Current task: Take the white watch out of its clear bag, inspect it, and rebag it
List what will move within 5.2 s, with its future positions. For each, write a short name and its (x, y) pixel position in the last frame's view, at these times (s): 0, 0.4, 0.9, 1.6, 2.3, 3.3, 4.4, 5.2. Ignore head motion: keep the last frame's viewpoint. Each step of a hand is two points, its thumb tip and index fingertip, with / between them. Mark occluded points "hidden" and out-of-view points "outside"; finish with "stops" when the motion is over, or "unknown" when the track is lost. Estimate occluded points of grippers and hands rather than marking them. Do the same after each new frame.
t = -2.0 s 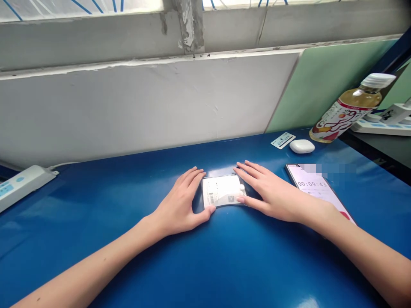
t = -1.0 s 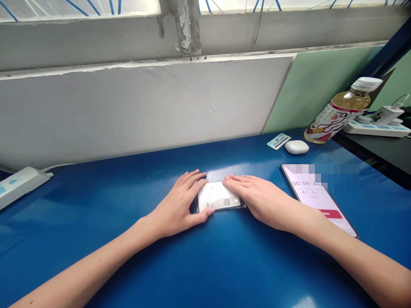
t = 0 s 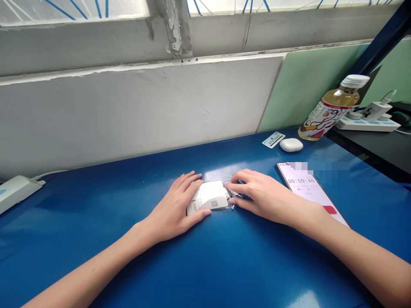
white wristwatch: hidden hidden (233, 190) (237, 187) (236, 186) (254, 161) (207, 162) (200, 164)
left hand: (208, 212)/(206, 184) (207, 211)/(208, 184) (207, 211)/(206, 182) (205, 207)/(206, 181) (206, 209)/(204, 183) (204, 204)/(201, 178) (193, 185)/(203, 183) (209, 189)/(222, 200)
right hand: (232, 199)/(227, 193) (230, 198)/(226, 193) (237, 194)/(233, 187) (235, 191)/(238, 184) (234, 191)/(232, 188) (253, 165)/(248, 157) (183, 179)/(195, 172) (204, 144)/(184, 154)

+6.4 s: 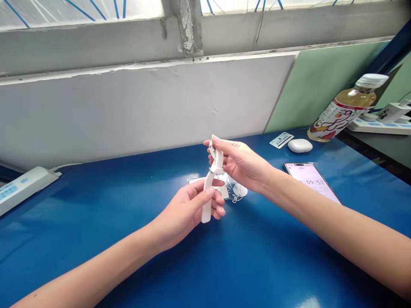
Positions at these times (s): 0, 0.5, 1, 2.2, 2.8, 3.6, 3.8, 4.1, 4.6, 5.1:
white wristwatch: (216, 162) (212, 159) (219, 153) (211, 172) (209, 172) (211, 167) (208, 166) (210, 186) (238, 180) (237, 182)
left hand: (218, 187)/(226, 186) (221, 191)/(237, 194) (213, 188)/(235, 191) (221, 188)/(230, 198) (221, 186)/(231, 200) (214, 178)/(225, 189) (208, 177)/(214, 177) (207, 191)/(214, 182) (217, 200)/(212, 177) (214, 200)/(212, 178)
right hand: (212, 137)/(207, 147) (200, 157)/(191, 160) (212, 146)/(204, 144) (211, 145)/(195, 161) (214, 138)/(192, 156) (205, 147)/(194, 154) (210, 159)/(199, 157) (227, 194)/(212, 183) (248, 183)/(239, 179) (251, 187)/(239, 184)

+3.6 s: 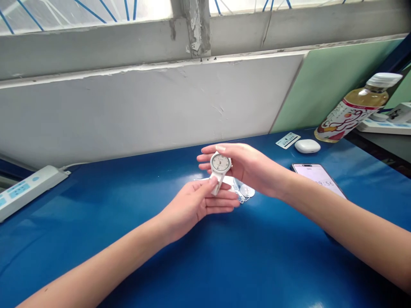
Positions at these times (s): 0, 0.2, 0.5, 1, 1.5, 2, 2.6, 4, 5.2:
white wristwatch: (220, 166) (217, 165) (218, 186) (245, 180) (244, 182) (244, 183) (243, 186) hidden hidden
left hand: (223, 177)/(234, 189) (218, 177)/(222, 177) (215, 191)/(223, 182) (224, 199)/(219, 177) (222, 200)/(219, 178) (223, 200)/(222, 179) (223, 201)/(222, 180) (224, 210)/(227, 181) (222, 206)/(228, 183)
right hand: (215, 147)/(203, 153) (220, 159)/(208, 156) (237, 194)/(221, 183) (256, 183)/(246, 179) (259, 187)/(247, 184) (255, 187)/(244, 182) (250, 193)/(240, 185) (244, 200)/(233, 186) (239, 199)/(227, 194)

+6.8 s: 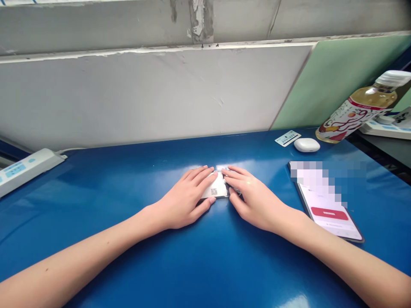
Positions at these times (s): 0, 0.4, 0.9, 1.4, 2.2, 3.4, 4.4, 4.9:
clear plastic bag with white label: (216, 186) (217, 185) (217, 186) (218, 187) (220, 184) (221, 187) (224, 190) (224, 190)
left hand: (213, 199)/(221, 175) (212, 199)/(220, 176) (213, 201)/(220, 177) (214, 200)/(221, 178) (211, 197)/(223, 175) (211, 209)/(211, 168) (213, 213)/(212, 171) (213, 213)/(212, 171)
right hand: (232, 190)/(219, 188) (236, 193)/(218, 187) (234, 197)/(221, 184) (227, 205)/(223, 193) (240, 185)/(225, 177) (233, 191)/(225, 168) unknown

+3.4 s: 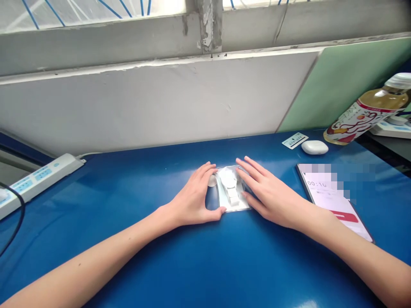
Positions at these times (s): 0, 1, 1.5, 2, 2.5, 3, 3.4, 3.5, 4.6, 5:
left hand: (222, 210)/(221, 170) (224, 213)/(222, 173) (225, 214)/(222, 173) (225, 214)/(222, 174) (224, 211)/(221, 173) (226, 214)/(222, 173) (220, 205)/(221, 171) (214, 191)/(218, 173) (219, 195)/(225, 178) (216, 194)/(222, 173)

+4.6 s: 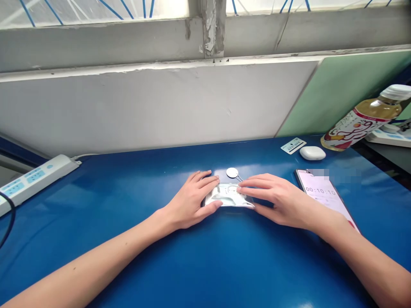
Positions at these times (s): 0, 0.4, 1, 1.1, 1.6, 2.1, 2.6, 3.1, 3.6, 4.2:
left hand: (219, 201)/(225, 183) (216, 199)/(222, 178) (217, 209)/(220, 180) (216, 208)/(220, 179) (218, 206)/(220, 178) (220, 207)/(213, 175) (221, 206)/(215, 176) (221, 203)/(220, 178) (220, 206)/(219, 184) (215, 202)/(217, 180)
right hand: (252, 203)/(237, 194) (254, 185)/(243, 172) (247, 209)/(241, 174) (246, 209)/(242, 174) (244, 203)/(240, 175) (246, 201)/(244, 174) (248, 204)/(244, 176) (244, 194)/(237, 176) (256, 192)/(237, 182) (251, 192)/(237, 182)

